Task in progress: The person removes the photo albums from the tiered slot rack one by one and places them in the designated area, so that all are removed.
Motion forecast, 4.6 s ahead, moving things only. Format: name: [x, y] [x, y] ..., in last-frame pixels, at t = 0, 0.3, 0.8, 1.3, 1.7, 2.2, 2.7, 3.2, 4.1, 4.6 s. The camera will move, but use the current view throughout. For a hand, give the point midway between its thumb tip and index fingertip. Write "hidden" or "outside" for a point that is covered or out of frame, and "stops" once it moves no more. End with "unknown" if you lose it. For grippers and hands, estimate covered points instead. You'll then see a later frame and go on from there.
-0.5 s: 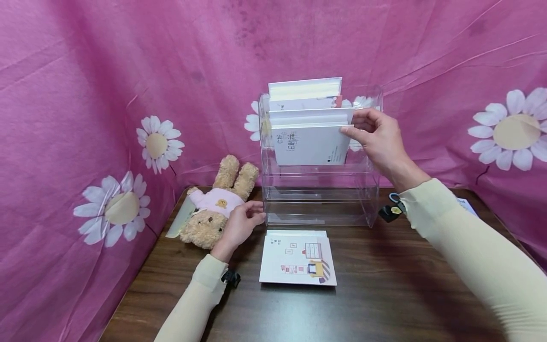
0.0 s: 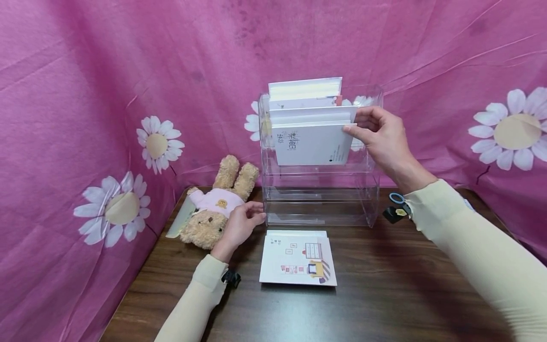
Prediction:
white photo album with Chinese lettering: [313, 142] [314, 143] [319, 153] [333, 166] [348, 182] [367, 207] [383, 233] [388, 252] [388, 272] [386, 274]
right hand: [354, 120] [356, 123] [363, 133] [380, 146] [397, 165] [421, 193] [442, 224] [446, 243] [442, 259] [440, 256]

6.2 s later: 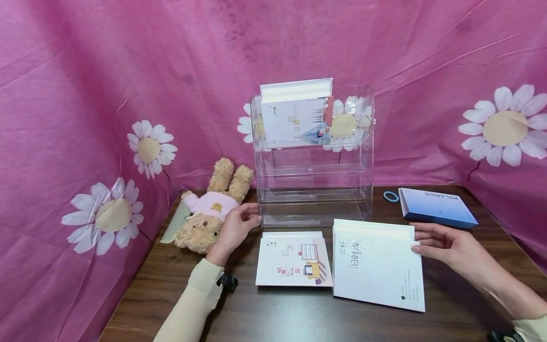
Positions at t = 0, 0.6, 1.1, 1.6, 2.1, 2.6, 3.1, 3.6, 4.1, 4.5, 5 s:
right hand: [421, 239] [418, 239] [416, 239] [413, 238] [410, 239] [411, 239] [410, 239] [411, 241] [411, 240] [412, 230] [402, 198]

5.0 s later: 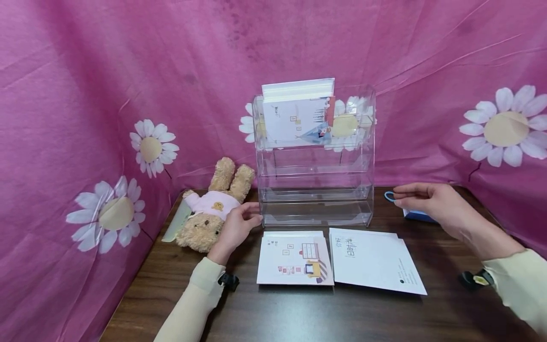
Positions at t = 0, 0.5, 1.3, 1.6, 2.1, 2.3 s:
right hand: [402, 198] [378, 161] [339, 108] [337, 95] [340, 87] [338, 87]

